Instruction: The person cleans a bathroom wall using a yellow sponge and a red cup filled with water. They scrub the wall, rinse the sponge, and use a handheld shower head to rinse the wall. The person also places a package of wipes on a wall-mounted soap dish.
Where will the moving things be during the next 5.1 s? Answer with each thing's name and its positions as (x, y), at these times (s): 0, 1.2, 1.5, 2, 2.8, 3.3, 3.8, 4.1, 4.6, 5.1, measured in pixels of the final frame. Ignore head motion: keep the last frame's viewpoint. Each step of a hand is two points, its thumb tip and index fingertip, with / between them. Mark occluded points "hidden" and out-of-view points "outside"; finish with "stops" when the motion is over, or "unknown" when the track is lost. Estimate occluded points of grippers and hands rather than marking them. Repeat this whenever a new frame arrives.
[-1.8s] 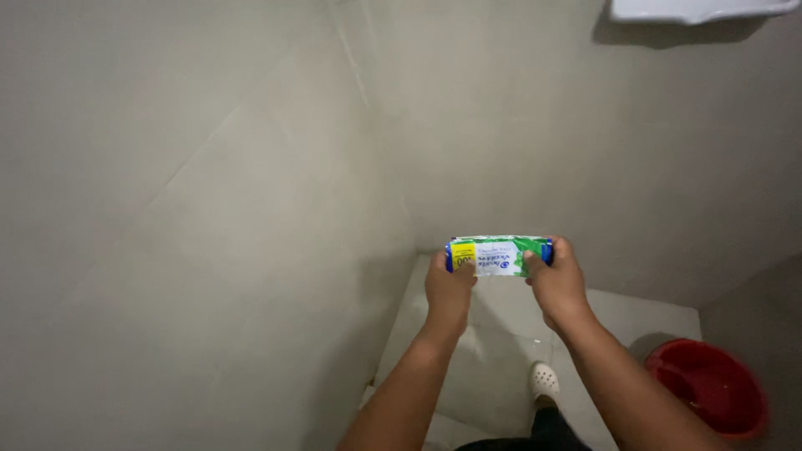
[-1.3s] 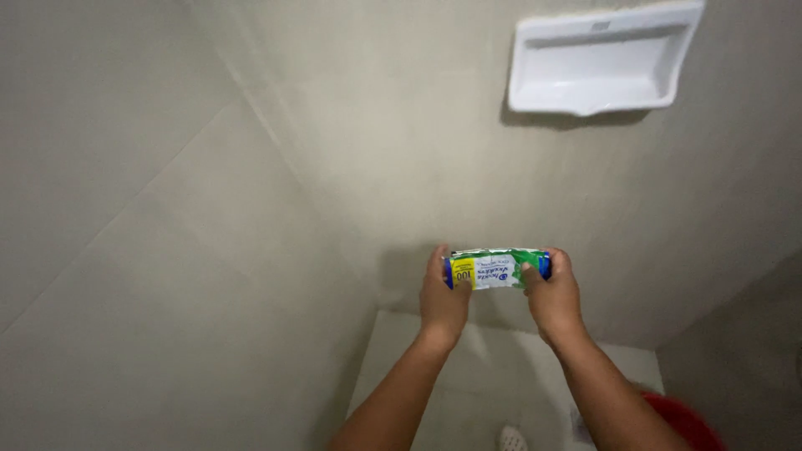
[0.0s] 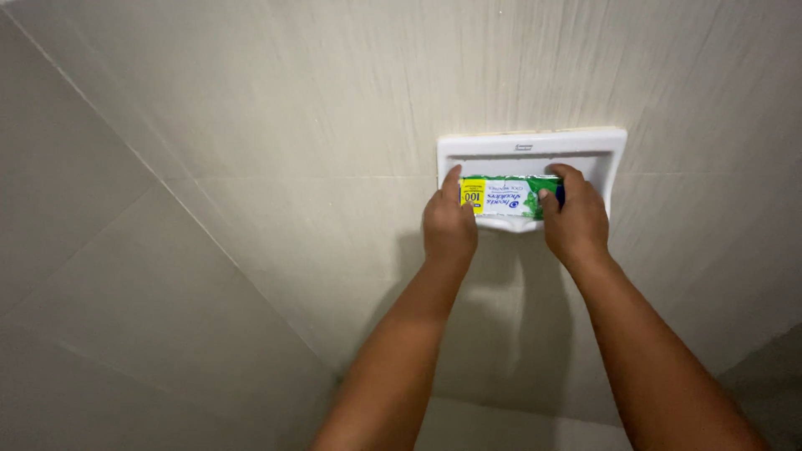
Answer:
green and white sachet package: (510, 198) (468, 183) (468, 183) (468, 183) hidden hidden hidden hidden hidden hidden
left hand: (466, 206)/(457, 169) (460, 284)/(434, 248) (432, 328)/(421, 290) (384, 425)/(353, 363) outside outside outside outside outside outside
right hand: (543, 195)/(556, 170) (513, 272)/(524, 253) (459, 307)/(445, 303) (417, 400)/(420, 368) outside outside outside outside outside outside

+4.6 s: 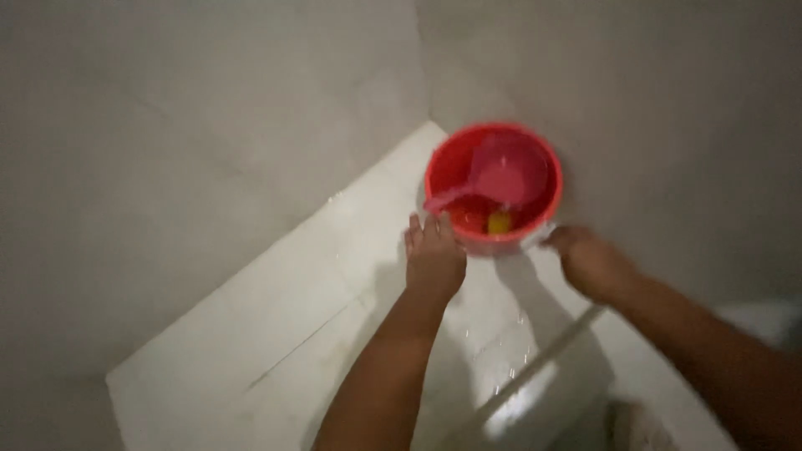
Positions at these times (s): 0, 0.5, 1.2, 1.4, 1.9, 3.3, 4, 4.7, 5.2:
red plastic bucket: (494, 187) (494, 187) (494, 187) (494, 187) (494, 187) (494, 187) (494, 187) (462, 182) (436, 161)
pinkish-red water dipper: (508, 172) (508, 172) (504, 163) (507, 162) (494, 169) (480, 193) (474, 191) (456, 175) (403, 172)
yellow scrub brush with black handle: (500, 222) hidden hidden hidden hidden (534, 171) (541, 176) (480, 196) (467, 192)
left hand: (458, 239)/(444, 204) (478, 203)/(455, 173) (482, 209)/(467, 189) (482, 203)/(468, 182) (472, 204)/(467, 181) (468, 227)/(464, 229) (474, 232)/(466, 222) (448, 213)/(442, 213) (394, 220)/(380, 213)
right hand: (561, 225)/(540, 214) (518, 223)/(515, 225) (469, 203)/(470, 205) (479, 196)/(479, 198) (456, 200)/(458, 205) (526, 152)/(505, 148) (528, 169)/(541, 162) (465, 195)/(485, 187) (467, 179)/(463, 179)

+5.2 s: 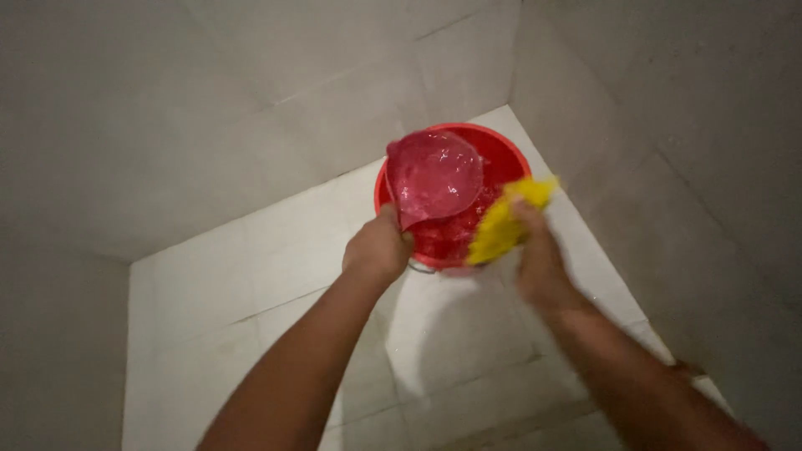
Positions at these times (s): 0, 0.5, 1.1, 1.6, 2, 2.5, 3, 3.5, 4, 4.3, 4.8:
pinkish-red water dipper: (434, 177) (503, 198) (616, 328) (614, 318) (590, 333) (586, 342) (576, 345) (573, 356) (570, 346) (580, 359) (615, 374)
yellow scrub brush with black handle: (510, 219) (688, 214) (591, 317) (696, 258) (720, 307) (693, 301) (686, 311) (661, 328) (551, 363) (605, 347) (752, 392)
left hand: (407, 236)/(392, 223) (451, 269)/(432, 253) (541, 383)/(535, 358) (550, 375)/(549, 353) (526, 373)/(528, 358) (519, 377)/(523, 363) (513, 376)/(524, 364) (515, 380)/(521, 373) (507, 393)/(510, 371) (529, 396)/(530, 378) (546, 399)/(556, 383)
right hand: (513, 204)/(509, 201) (758, 178)/(673, 175) (562, 321)/(612, 269) (670, 279)/(693, 263) (678, 309)/(684, 264) (658, 307)/(651, 268) (639, 318)/(637, 283) (643, 329)/(627, 303) (539, 340)/(551, 325) (608, 317)/(627, 311) (703, 395)/(704, 346)

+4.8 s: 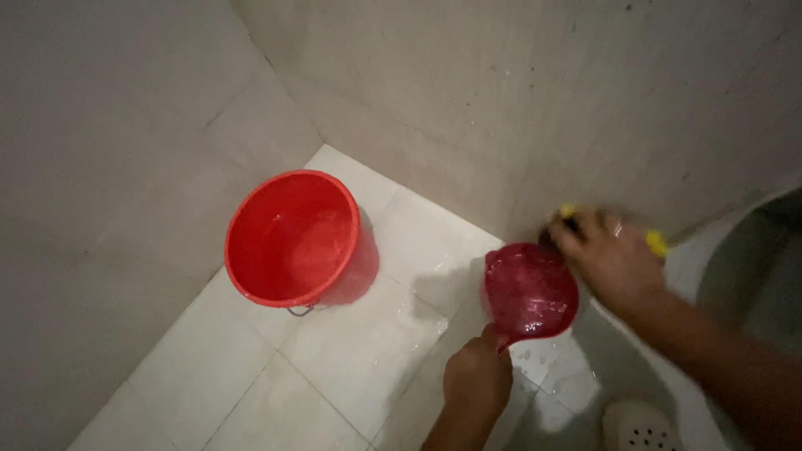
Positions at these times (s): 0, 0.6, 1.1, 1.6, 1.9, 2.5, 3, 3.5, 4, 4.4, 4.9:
pinkish-red water dipper: (529, 292) (531, 289) (520, 296) (519, 287) (504, 277) (512, 286) (512, 271) (492, 263) (497, 267) (493, 266) (481, 262)
yellow scrub brush with black handle: (601, 234) (591, 159) (536, 256) (512, 289) (536, 156) (557, 170) (517, 281) (484, 138) (505, 147) (503, 165) (491, 262)
left hand: (503, 351)/(503, 332) (501, 349)/(505, 333) (502, 350)/(496, 341) (496, 345)/(493, 336) (489, 341)/(487, 319) (498, 343)/(494, 330) (509, 339)/(501, 325) (495, 328)/(486, 313) (496, 333)/(486, 318) (490, 334)/(488, 319) (489, 336)/(485, 327)
right hand: (582, 259)/(558, 227) (593, 183)/(573, 152) (539, 267)/(529, 248) (497, 263)/(502, 267) (541, 186)/(554, 132) (552, 198)/(520, 164) (498, 275)/(501, 257) (481, 167)/(489, 136) (505, 164)/(472, 133) (509, 176)/(493, 146) (473, 270)/(470, 250)

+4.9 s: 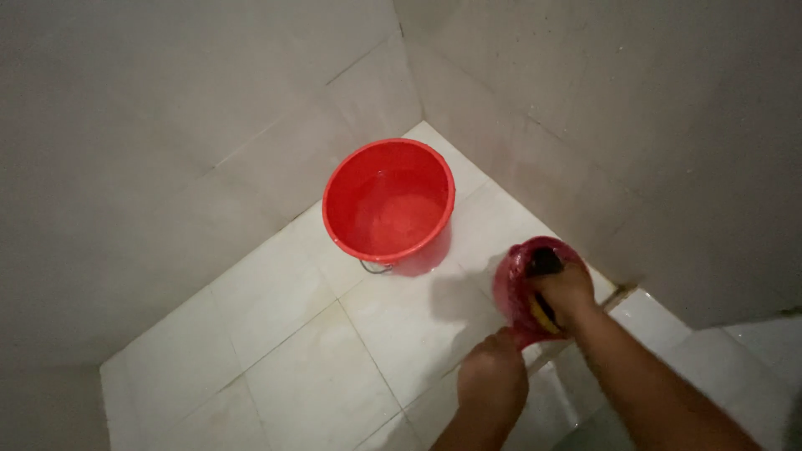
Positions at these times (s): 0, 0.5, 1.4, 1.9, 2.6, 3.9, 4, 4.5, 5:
pinkish-red water dipper: (536, 284) (544, 279) (549, 280) (568, 280) (573, 268) (561, 258) (551, 254) (558, 248) (552, 259)
yellow scrub brush with black handle: (545, 288) (638, 131) (589, 238) (555, 282) (633, 141) (575, 266) (564, 270) (580, 242) (569, 250)
left hand: (513, 357)/(512, 347) (517, 336)/(511, 335) (510, 331)/(511, 327) (531, 338)/(532, 331) (528, 331)/(528, 319) (529, 327)/(518, 318) (520, 322)/(509, 313) (535, 324)/(517, 309) (527, 331)/(518, 318)
right hand: (524, 288)/(529, 268) (625, 170)/(654, 112) (585, 261)/(599, 235) (550, 259)/(565, 263) (644, 176)/(635, 125) (563, 260)/(577, 243) (548, 264)/(557, 247) (581, 240)/(597, 227) (569, 255)/(585, 243)

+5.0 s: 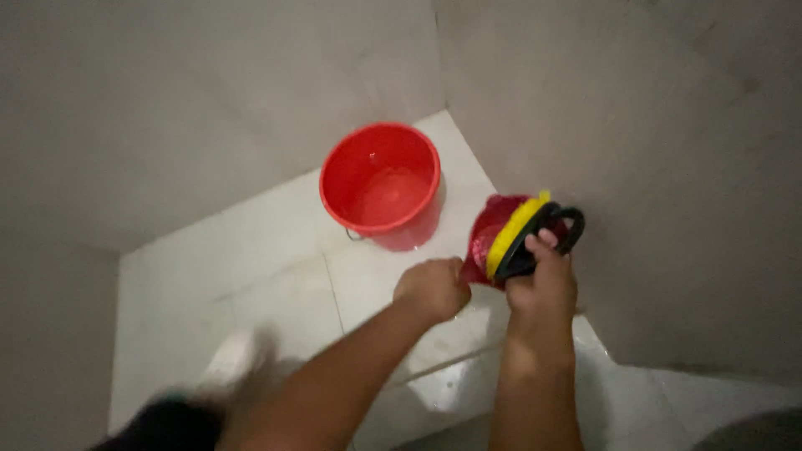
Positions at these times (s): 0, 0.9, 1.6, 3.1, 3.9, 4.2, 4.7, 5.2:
red plastic bucket: (381, 184) (381, 184) (381, 184) (365, 167) (335, 96) stops
pinkish-red water dipper: (510, 238) (492, 244) (455, 201) (451, 142) (446, 173) (428, 224) (421, 225) (435, 243)
yellow scrub brush with black handle: (533, 238) (511, 255) (466, 210) (456, 135) (452, 164) (461, 253) (471, 288) (473, 283)
left hand: (461, 292)/(460, 281) (438, 271)/(442, 277) (403, 210)/(410, 215) (400, 145)/(399, 154) (395, 173)/(395, 182) (388, 220)/(395, 224) (403, 244)/(408, 251) (410, 251)/(412, 253)
right hand: (531, 242)/(550, 236) (508, 251)/(527, 244) (460, 196)/(486, 217) (455, 245)/(472, 229) (530, 257)/(527, 262) (454, 245)/(482, 258) (457, 276)/(489, 291) (467, 277)/(468, 287)

